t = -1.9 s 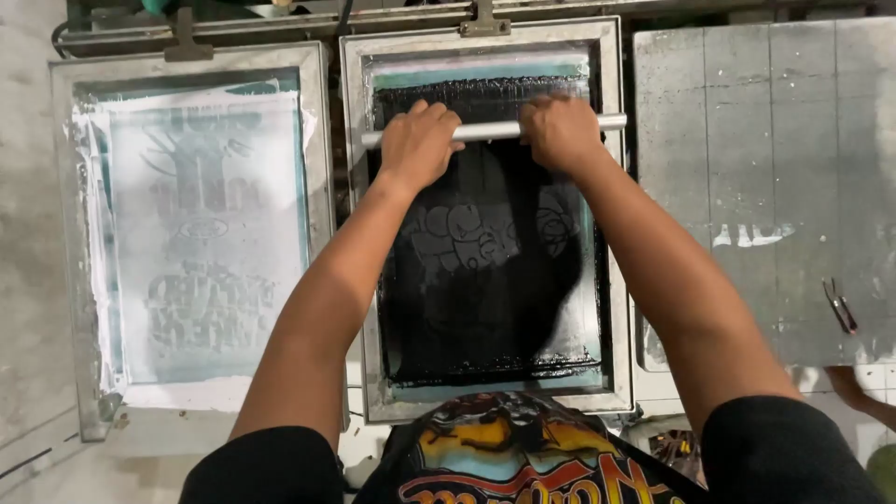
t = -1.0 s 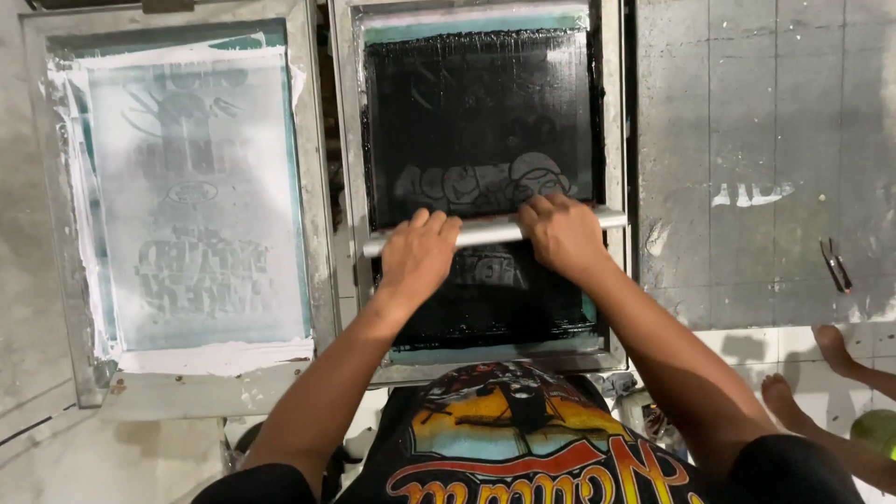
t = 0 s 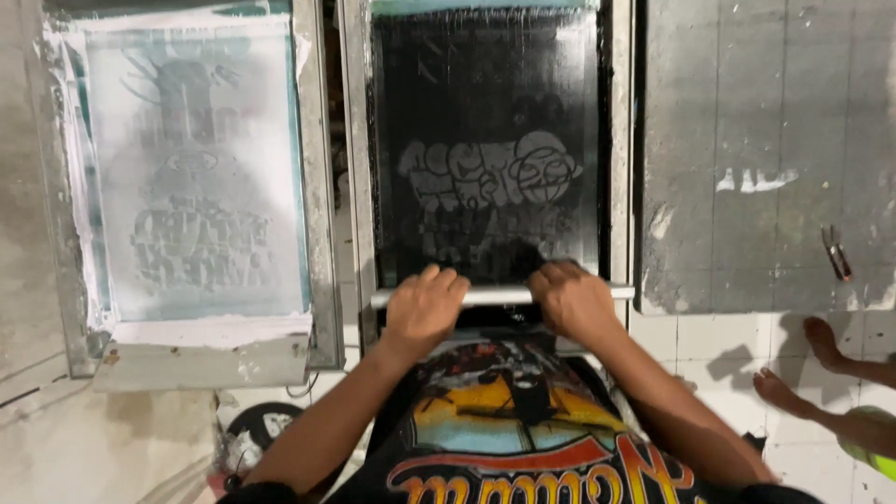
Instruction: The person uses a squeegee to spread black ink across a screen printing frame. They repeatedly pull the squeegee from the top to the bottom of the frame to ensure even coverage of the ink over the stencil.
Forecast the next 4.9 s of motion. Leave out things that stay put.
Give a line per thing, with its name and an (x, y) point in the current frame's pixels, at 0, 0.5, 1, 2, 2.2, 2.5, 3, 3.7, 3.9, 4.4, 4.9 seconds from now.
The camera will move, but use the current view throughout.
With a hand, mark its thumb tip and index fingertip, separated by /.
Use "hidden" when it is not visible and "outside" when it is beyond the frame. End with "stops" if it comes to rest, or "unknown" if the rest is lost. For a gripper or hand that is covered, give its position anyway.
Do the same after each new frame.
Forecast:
aluminium squeegee with orange blade: (501, 295) (503, 287) (499, 297) (500, 223) (498, 195) (498, 148) (499, 83) outside outside outside (499, 37)
left hand: (458, 288)/(454, 294) (464, 303)/(455, 289) (455, 301)/(446, 294) (452, 234)/(443, 224) (450, 210)/(443, 195) (452, 164)/(446, 143) (451, 101)/(447, 79) (459, 20)/outside (457, 16)/outside (441, 16)/outside (446, 57)/(452, 36)
right hand: (547, 289)/(541, 286) (548, 289)/(549, 283) (542, 293)/(547, 292) (536, 238)/(546, 221) (535, 216)/(545, 193) (532, 169)/(543, 144) (535, 110)/(547, 82) (527, 21)/outside (526, 17)/outside (539, 14)/outside (540, 36)/(528, 20)

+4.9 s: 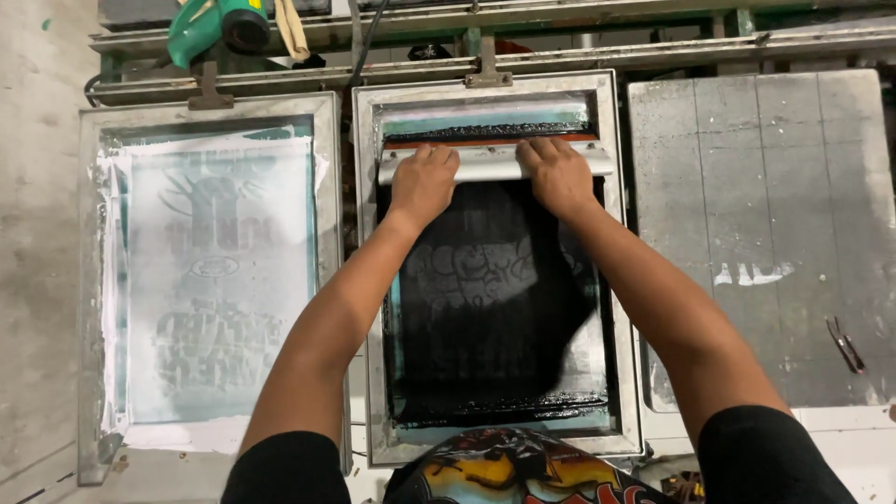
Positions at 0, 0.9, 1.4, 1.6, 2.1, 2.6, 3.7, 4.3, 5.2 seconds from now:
aluminium squeegee with orange blade: (496, 162) (499, 239) (502, 321) (502, 355) (506, 403) (508, 396) (505, 409) (502, 401) (499, 322)
left hand: (448, 178)/(453, 162) (448, 245)/(454, 238) (454, 326)/(459, 316) (454, 362)/(461, 352) (451, 419)/(456, 409) (456, 398)/(450, 397) (454, 421)/(447, 402) (455, 409)/(449, 398) (448, 337)/(447, 316)
right hand: (532, 161)/(521, 148) (534, 237)/(526, 225) (537, 313)/(531, 304) (539, 346)/(533, 338) (548, 399)/(537, 393) (561, 389)/(555, 386) (542, 423)/(550, 404) (542, 417)/(549, 396) (539, 344)/(540, 310)

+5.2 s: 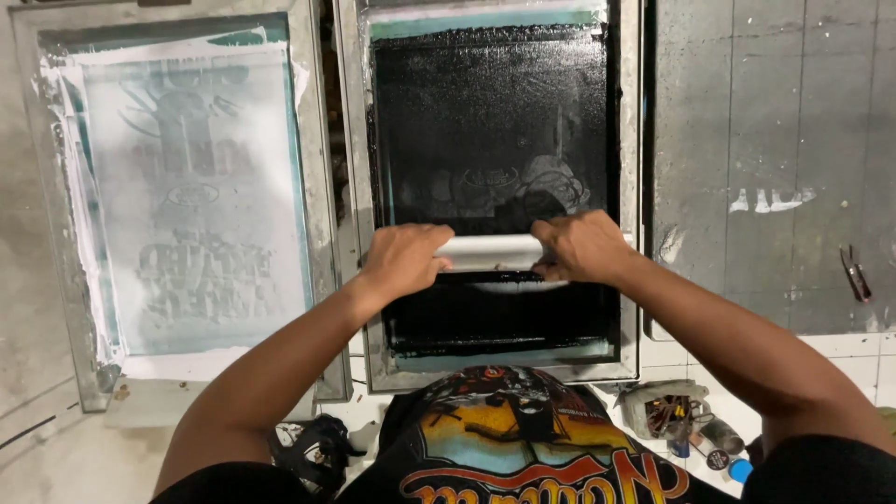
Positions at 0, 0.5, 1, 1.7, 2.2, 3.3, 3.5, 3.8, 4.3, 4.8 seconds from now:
aluminium squeegee with orange blade: (501, 252) (499, 168) (499, 81) (500, 17) (504, 45) (504, 25) (501, 38) (500, 52) (498, 64) (502, 46)
left hand: (448, 268)/(446, 246) (450, 184)/(448, 160) (448, 99)/(443, 76) (450, 34)/(426, 20) (437, 64)/(437, 39) (438, 41)/(438, 32) (436, 47)/(445, 40) (433, 57)/(441, 57) (436, 66)/(446, 54) (427, 56)/(438, 56)
right hand: (542, 275)/(545, 240) (541, 197)/(545, 158) (534, 118)/(553, 72) (536, 55)/outside (541, 60)/(543, 32) (545, 35)/(540, 14) (546, 39)/(545, 30) (543, 54)/(536, 42) (539, 71)/(533, 48) (551, 44)/(544, 40)

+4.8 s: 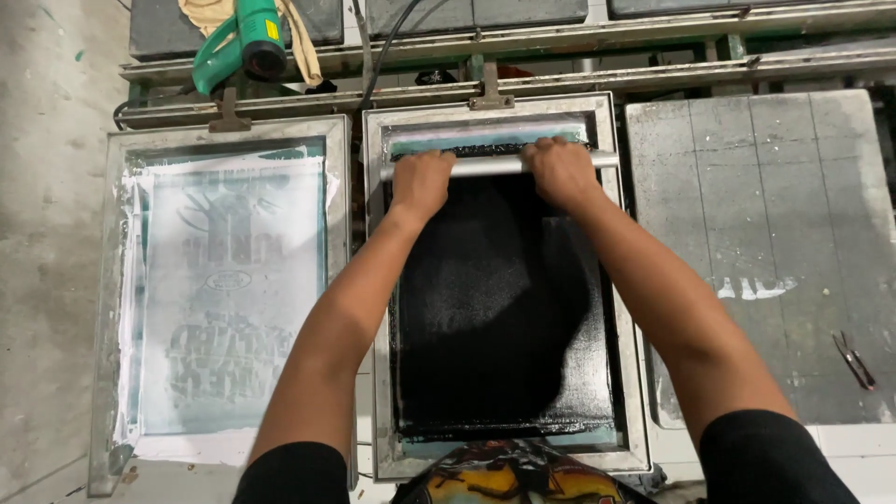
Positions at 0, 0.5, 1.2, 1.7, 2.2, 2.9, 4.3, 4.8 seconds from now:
aluminium squeegee with orange blade: (498, 165) (499, 141) (500, 142) (501, 188) (503, 260) (509, 368) (513, 418) (515, 399)
left hand: (437, 173)/(446, 173) (441, 151)/(445, 149) (449, 151)/(442, 152) (435, 194)/(443, 199) (437, 271)/(444, 271) (442, 377)/(453, 375) (449, 432)/(453, 420) (453, 422)/(459, 404)
right hand: (539, 164)/(533, 160) (534, 148)/(540, 137) (533, 153)/(543, 143) (548, 188)/(541, 191) (543, 270)/(547, 263) (553, 371)/(549, 367) (567, 425)/(547, 407) (565, 415)/(565, 395)

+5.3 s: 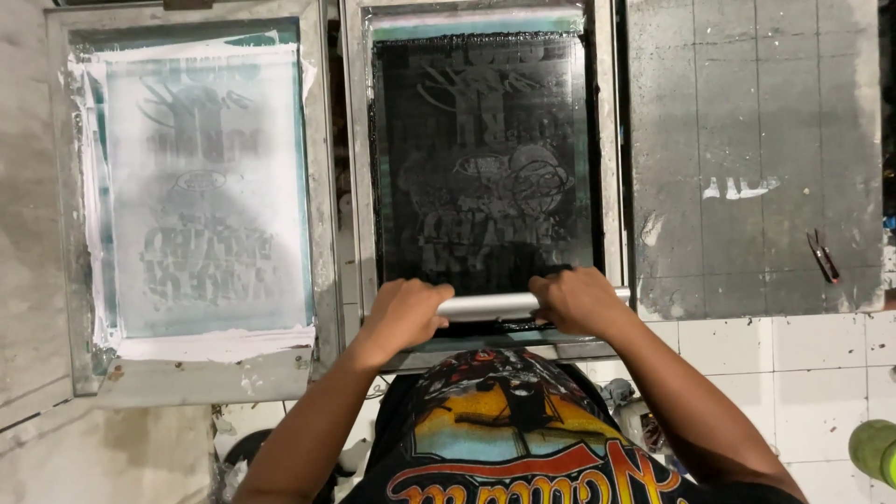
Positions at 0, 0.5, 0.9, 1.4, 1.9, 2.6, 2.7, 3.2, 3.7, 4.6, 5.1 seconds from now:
aluminium squeegee with orange blade: (498, 305) (495, 284) (491, 212) (487, 98) (488, 20) (489, 9) (489, 12) (492, 20) (491, 26) (492, 80) (496, 136)
left hand: (443, 324)/(451, 306) (444, 303)/(443, 284) (442, 228)/(445, 208) (436, 115)/(441, 92) (435, 42)/(416, 22) (428, 19)/(423, 12) (433, 29)/(422, 16) (445, 41)/(433, 31) (459, 50)/(436, 38) (453, 96)/(441, 89) (445, 152)/(442, 144)
right hand: (544, 324)/(542, 301) (534, 301)/(533, 277) (532, 230)/(530, 207) (533, 110)/(533, 90) (522, 37)/(539, 13) (521, 22)/outside (519, 24)/outside (521, 39)/(536, 21) (505, 39)/(530, 25) (529, 88)/(546, 91) (540, 146)/(547, 147)

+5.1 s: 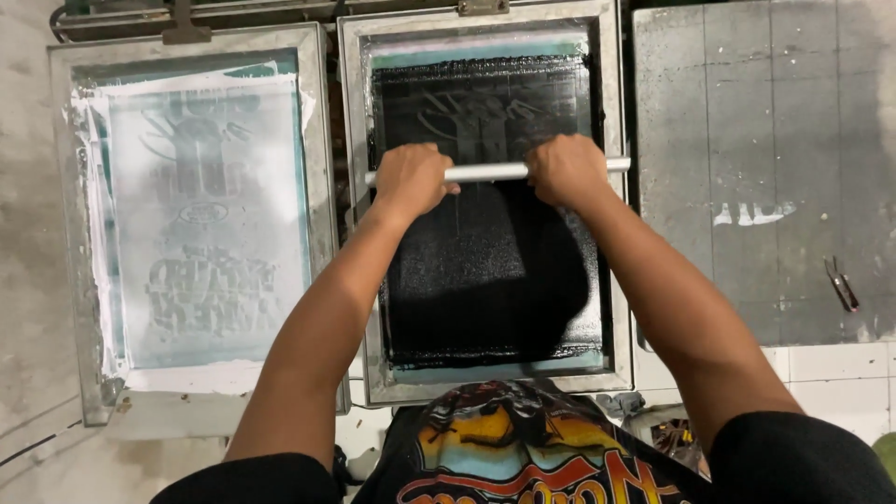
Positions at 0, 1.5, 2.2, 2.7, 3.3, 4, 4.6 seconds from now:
aluminium squeegee with orange blade: (497, 171) (508, 369) (509, 375) (506, 379) (503, 374) (504, 396) (507, 418)
left hand: (445, 189)/(441, 180) (455, 357)/(450, 375) (452, 369)/(454, 375) (450, 396)/(447, 377) (445, 398)/(445, 372) (445, 426)/(450, 399) (446, 449)/(450, 427)
right hand: (542, 180)/(550, 180) (547, 366)/(549, 365) (548, 370)/(544, 363) (549, 378)/(542, 362) (554, 381)/(547, 362) (545, 398)/(540, 383) (549, 435)/(551, 418)

